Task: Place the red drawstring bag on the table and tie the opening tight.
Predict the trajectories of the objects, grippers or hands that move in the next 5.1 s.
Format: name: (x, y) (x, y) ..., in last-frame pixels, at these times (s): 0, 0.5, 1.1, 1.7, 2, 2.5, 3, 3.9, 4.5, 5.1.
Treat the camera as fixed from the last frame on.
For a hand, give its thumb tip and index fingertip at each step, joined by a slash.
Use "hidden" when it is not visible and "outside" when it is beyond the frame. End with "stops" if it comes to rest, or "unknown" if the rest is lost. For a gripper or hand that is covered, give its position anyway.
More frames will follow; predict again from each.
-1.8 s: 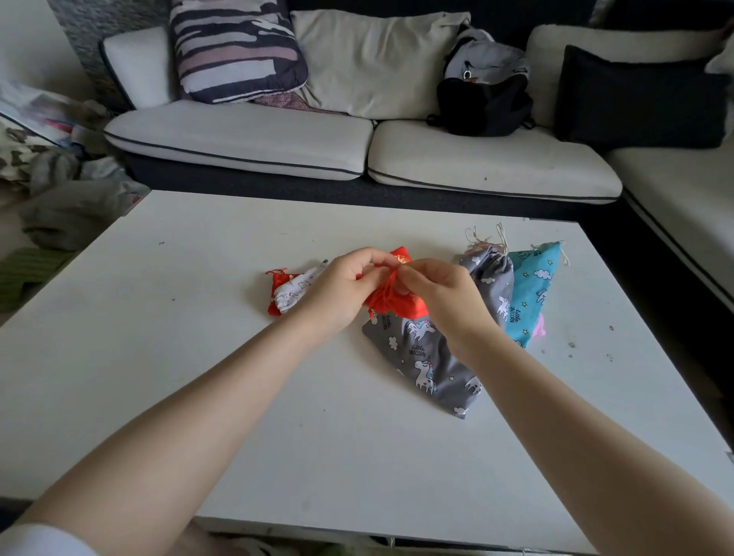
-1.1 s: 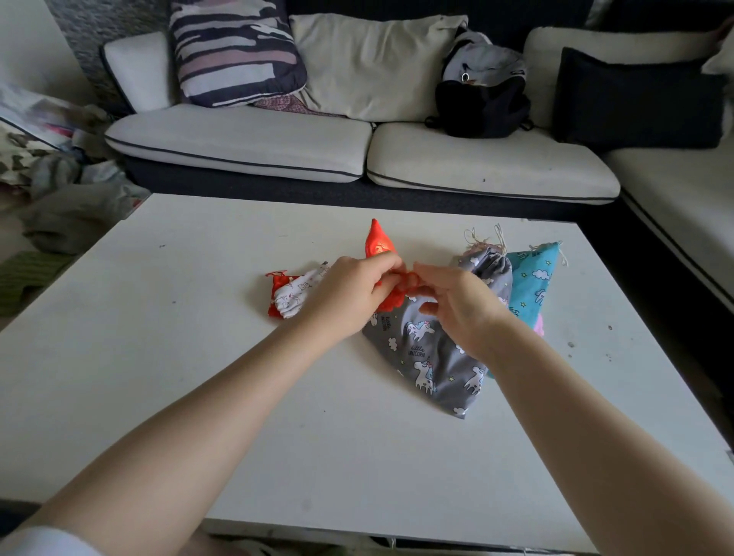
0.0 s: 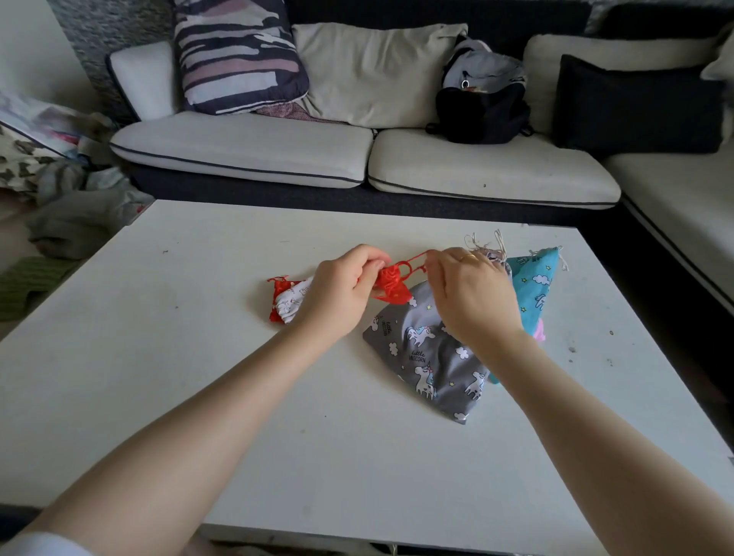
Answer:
red drawstring bag with gold emblem: (391, 285) (382, 282) (390, 267) (412, 333) (409, 340) (406, 348) (406, 295) (417, 296) (414, 320) (398, 305)
left hand: (374, 258)/(385, 258) (363, 247)/(377, 250) (350, 241)/(373, 240) (380, 284)/(371, 304) (388, 285)/(367, 308) (381, 261)/(398, 279) (400, 271)/(413, 284) (405, 269)/(411, 288) (410, 288)/(410, 311) (402, 278)/(410, 297)
right hand: (433, 255)/(433, 267) (441, 257)/(420, 262) (471, 248)/(475, 269) (427, 277)/(416, 278) (389, 316)/(395, 307) (411, 282)/(410, 285) (416, 266)/(413, 265) (442, 238)/(428, 226) (395, 248)/(411, 240) (407, 292)/(411, 284)

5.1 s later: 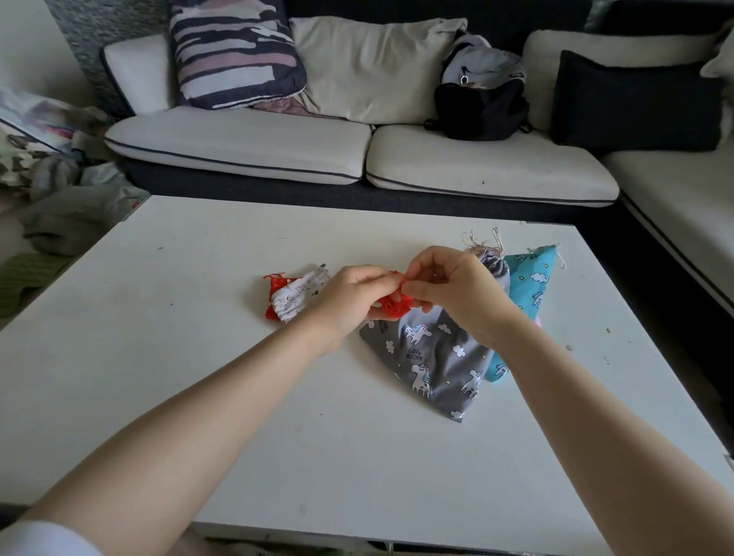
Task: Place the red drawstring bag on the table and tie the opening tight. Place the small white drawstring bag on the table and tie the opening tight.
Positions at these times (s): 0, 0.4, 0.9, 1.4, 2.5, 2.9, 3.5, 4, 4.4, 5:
red drawstring bag with gold emblem: (395, 304) (379, 261) (397, 301) (391, 271) (404, 247) (420, 243) (434, 242) (432, 296) (435, 330) (449, 341)
small white patterned drawstring bag: (299, 293) (299, 293) (299, 293) (299, 293) (299, 293) (299, 293) (299, 293) (299, 293) (299, 293) (304, 262)
left hand: (398, 277)/(406, 295) (399, 278)/(410, 286) (390, 277)/(393, 286) (397, 262)/(395, 271) (386, 251)/(381, 261) (372, 264)/(359, 270) (379, 271)/(386, 291) (427, 271)/(432, 265) (352, 306)/(349, 296) (292, 304)/(286, 289)
right hand: (403, 290)/(407, 282) (401, 289)/(391, 275) (410, 280)/(404, 284) (408, 274)/(404, 286) (408, 263)/(414, 258) (409, 279)/(422, 267) (410, 291)/(401, 259) (431, 283)/(444, 277) (432, 322)/(431, 322) (359, 288)/(366, 293)

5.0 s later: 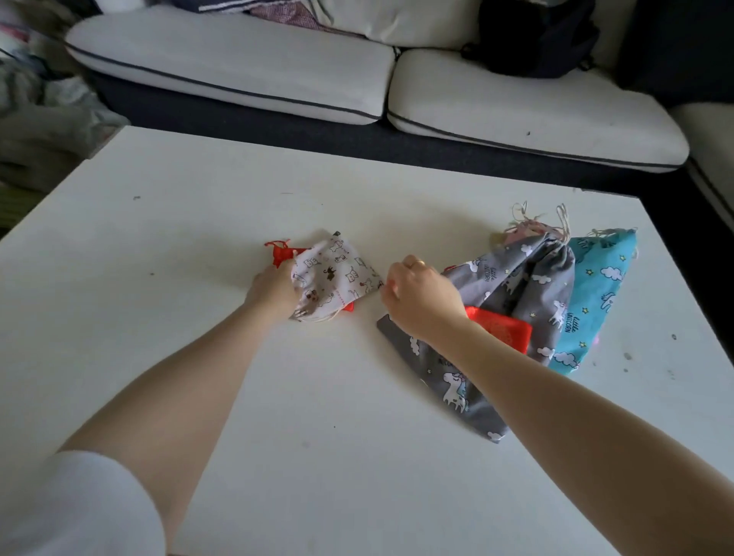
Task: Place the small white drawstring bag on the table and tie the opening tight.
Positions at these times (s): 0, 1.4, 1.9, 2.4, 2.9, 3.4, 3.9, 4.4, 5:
small white patterned drawstring bag: (331, 279) (627, 511) hidden (586, 552) hidden hidden hidden hidden hidden
left hand: (299, 283)/(292, 262) (422, 264)/(413, 294) (394, 216)/(402, 247) (344, 228)/(338, 268) (570, 263)/(497, 286) (478, 294)/(490, 320) (493, 326)/(481, 356) (468, 283)/(485, 337) (455, 308)/(456, 319)
right hand: (387, 277)/(395, 281) (504, 261)/(497, 246) (521, 290)/(552, 336) (546, 272)/(549, 286) (472, 283)/(474, 306) (522, 252)/(491, 276) (484, 259)/(453, 243) (451, 341)/(439, 323) (459, 301)/(438, 314)

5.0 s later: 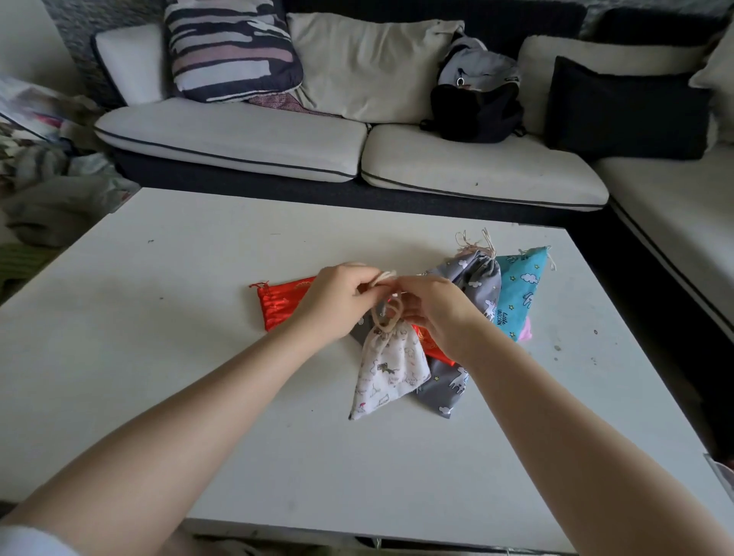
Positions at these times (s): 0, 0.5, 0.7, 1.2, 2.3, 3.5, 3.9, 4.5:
small white patterned drawstring bag: (389, 365) (384, 343) (377, 354) (385, 343) (376, 345) (377, 344) (395, 348) (409, 341)
left hand: (388, 286)/(390, 294) (367, 290)/(381, 286) (380, 292)/(389, 294) (366, 267)/(384, 286) (356, 274)/(352, 298) (402, 275)/(414, 291) (377, 294)/(372, 317) (389, 284)/(389, 309)
right hand: (393, 283)/(379, 293) (381, 305)/(371, 301) (382, 310)/(382, 307) (391, 292)/(402, 292) (444, 259)/(440, 271) (392, 260)/(399, 289) (409, 263)/(387, 259) (396, 285)/(380, 271)

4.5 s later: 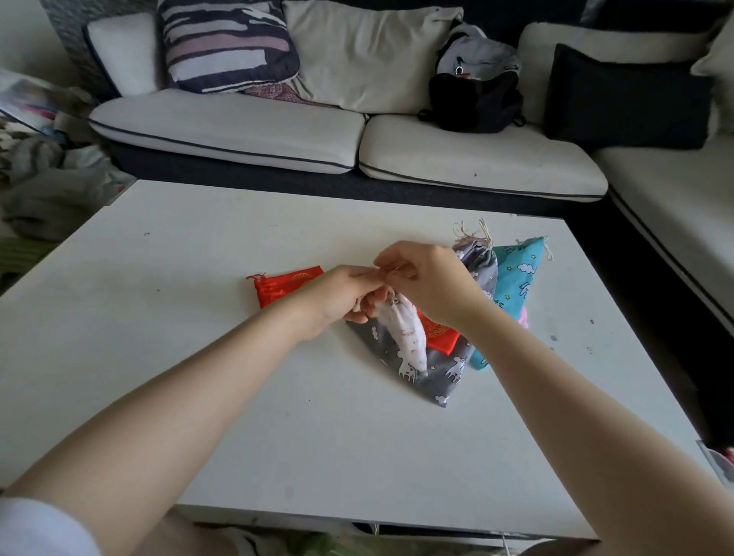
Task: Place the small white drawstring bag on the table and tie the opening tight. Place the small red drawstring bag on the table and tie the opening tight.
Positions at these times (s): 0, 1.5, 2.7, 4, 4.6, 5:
small white patterned drawstring bag: (404, 329) (369, 341) (392, 329) (454, 306) (426, 297) (426, 297)
red drawstring bag with gold emblem: (284, 287) (284, 287) (284, 287) (284, 287) (301, 267) (301, 238)
left hand: (384, 273)/(384, 297) (390, 282)/(380, 280) (360, 276)/(370, 283) (327, 303)/(331, 288) (283, 305)/(285, 304) (306, 280)/(314, 265)
right hand: (391, 274)/(375, 260) (392, 288)/(390, 291) (430, 305)/(414, 301) (415, 327)/(404, 326) (378, 294)/(379, 301) (350, 282)/(349, 262)

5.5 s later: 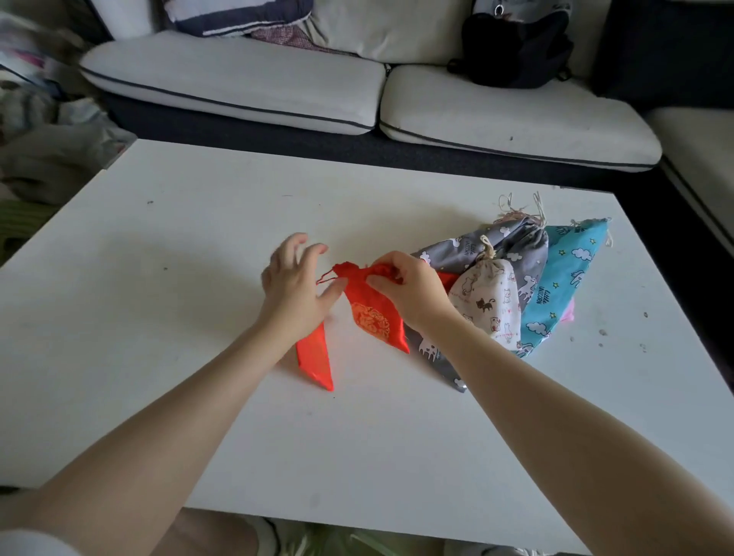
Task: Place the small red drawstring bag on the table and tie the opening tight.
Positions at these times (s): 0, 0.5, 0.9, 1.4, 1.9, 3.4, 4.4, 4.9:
red drawstring bag with gold emblem: (373, 305) (418, 311) (438, 314) (454, 339) (466, 365) (465, 381) (436, 340) (433, 342)
small red drawstring bag with gold emblem: (314, 354) (317, 409) stops
left hand: (346, 281)/(322, 255) (379, 268)/(361, 297) (361, 229)/(360, 261) (404, 235)/(406, 268) (464, 258)/(477, 305) (459, 325)/(470, 354) (424, 298)/(436, 306) (425, 307)/(433, 304)
right hand: (371, 275)/(369, 266) (435, 286)/(451, 276) (502, 241)/(517, 280) (480, 258)/(469, 282) (451, 257)/(453, 282) (430, 297)/(393, 286) (436, 317)/(430, 317) (439, 311)/(434, 318)

